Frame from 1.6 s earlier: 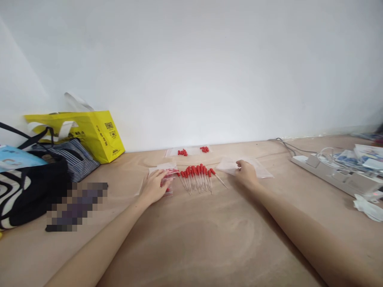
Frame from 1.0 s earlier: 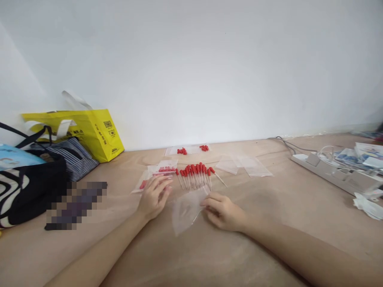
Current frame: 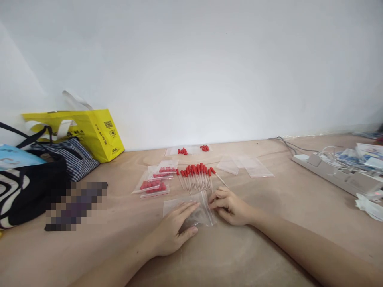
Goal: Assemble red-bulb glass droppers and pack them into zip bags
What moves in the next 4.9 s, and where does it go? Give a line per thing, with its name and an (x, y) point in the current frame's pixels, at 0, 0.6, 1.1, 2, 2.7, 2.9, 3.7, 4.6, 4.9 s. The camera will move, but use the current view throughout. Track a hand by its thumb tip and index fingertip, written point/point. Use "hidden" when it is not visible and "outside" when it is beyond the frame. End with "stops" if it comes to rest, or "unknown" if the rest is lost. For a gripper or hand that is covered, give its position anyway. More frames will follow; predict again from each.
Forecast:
clear zip bag: (190, 210) (191, 207) (191, 212) (192, 213) (194, 209) (195, 209) (196, 210) (203, 215) (203, 215)
red-bulb glass dropper: (180, 179) (180, 179) (180, 179) (185, 175) (228, 186) (225, 189) (211, 205) (204, 215) (204, 215)
left hand: (195, 229)/(201, 205) (191, 218)/(193, 199) (190, 224)/(194, 201) (191, 225)/(194, 202) (194, 220)/(197, 197) (196, 219)/(197, 197) (196, 220)/(197, 194) (191, 225)/(194, 206) (190, 227)/(195, 205)
right hand: (219, 209)/(207, 213) (215, 236)/(197, 214) (209, 199)/(208, 202) (185, 174)/(188, 177) (227, 178)/(229, 180) (223, 181)/(226, 186) (223, 198)/(222, 193) (211, 174)/(212, 167) unknown

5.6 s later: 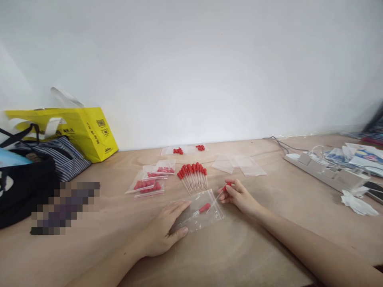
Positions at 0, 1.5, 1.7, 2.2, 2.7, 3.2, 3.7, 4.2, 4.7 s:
red-bulb glass dropper: (220, 194) (196, 208) stops
red-bulb glass dropper: (206, 178) (205, 177) (208, 176) (227, 188) (209, 201) (205, 209) (199, 212) stops
right hand: (223, 183)/(227, 183) (203, 170)/(203, 170) (207, 169)/(207, 171) (236, 172)/(238, 175) (219, 188)/(222, 189) (219, 205)/(213, 193) (210, 203)/(205, 190) (204, 165)/(203, 167) (210, 160)/(209, 164)

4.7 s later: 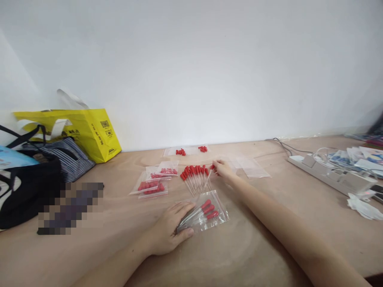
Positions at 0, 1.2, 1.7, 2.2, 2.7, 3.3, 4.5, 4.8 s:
red-bulb glass dropper: (209, 175) (230, 190) (212, 198) (204, 203) (201, 207) stops
red-bulb glass dropper: (208, 178) (208, 178) (208, 178) (208, 178) (208, 178) (208, 177) (232, 186) (231, 186)
right hand: (214, 161)/(212, 165) (238, 173)/(239, 179) (220, 185)/(224, 189) (213, 197)/(210, 194) (209, 197)/(212, 204) (206, 166)/(208, 170) (243, 168)/(243, 175) (240, 170)/(240, 178)

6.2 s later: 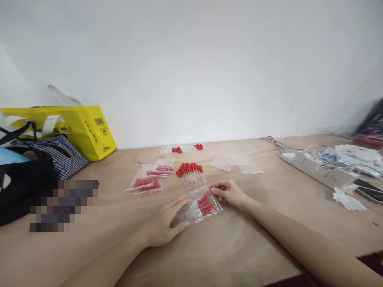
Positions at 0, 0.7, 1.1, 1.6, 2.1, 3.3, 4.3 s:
clear zip bag: (197, 206) (194, 206) (195, 205) (208, 214) (246, 189) (220, 174) (221, 173)
red-bulb glass dropper: (202, 199) (193, 199) (193, 199) hidden hidden hidden hidden
left hand: (187, 223)/(192, 201) (188, 221)/(192, 198) (186, 222)/(193, 200) (191, 234)/(202, 216) (218, 228)/(225, 214) (221, 186)/(223, 184) (221, 183)/(221, 185)
right hand: (211, 190)/(210, 190) (201, 189)/(201, 190) (208, 185)/(209, 188) (213, 194)/(219, 197) (252, 176)/(252, 175) (230, 181)/(231, 185) (231, 181)/(229, 183)

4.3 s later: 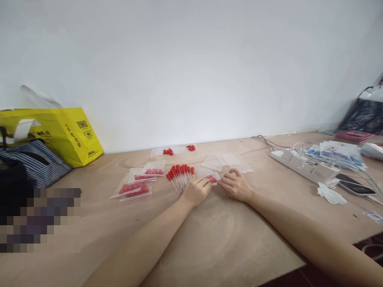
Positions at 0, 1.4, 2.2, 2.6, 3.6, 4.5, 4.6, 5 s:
clear zip bag: (207, 176) (205, 176) (208, 176) (211, 168) stops
clear zip bag: (212, 163) (212, 163) (212, 163) (211, 162) (168, 217) (167, 220) (167, 220) (168, 216)
left hand: (211, 185)/(212, 187) (201, 186)/(202, 190) (201, 189)/(204, 189) (216, 197)/(214, 188) (171, 233)/(180, 220) (176, 237)/(185, 216) (177, 236)/(184, 214) (176, 234)/(177, 204)
right hand: (222, 183)/(220, 185) (211, 183)/(211, 185) (226, 171)/(226, 172) (216, 163)/(216, 165) (197, 202)/(183, 205) (200, 214)/(191, 216) (199, 220)/(189, 220) (201, 250)/(181, 225)

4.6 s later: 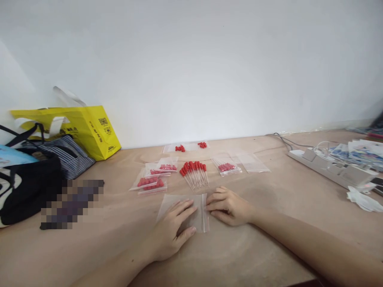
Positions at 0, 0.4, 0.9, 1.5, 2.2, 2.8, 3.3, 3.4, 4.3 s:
clear zip bag: (184, 212) (185, 208) (189, 208) (189, 208) (189, 207) (189, 207) (190, 209) (191, 209) (198, 208)
red-bulb glass dropper: (206, 173) (206, 173) (206, 173) (205, 174) (216, 186) (198, 201) (195, 205) (195, 205) (197, 210)
left hand: (192, 228)/(198, 208) (192, 226)/(192, 198) (192, 225)/(193, 192) (192, 222)/(190, 193) (193, 221)/(190, 193) (194, 221)/(191, 193) (188, 226)/(187, 192) (181, 227)/(183, 198) unknown
right hand: (214, 215)/(204, 214) (217, 244)/(197, 219) (216, 239)/(201, 220) (202, 167)/(204, 168) (221, 169)/(222, 169) (205, 191)/(210, 189) (202, 204)/(205, 197) (204, 203)/(207, 197) (211, 189)/(210, 191)

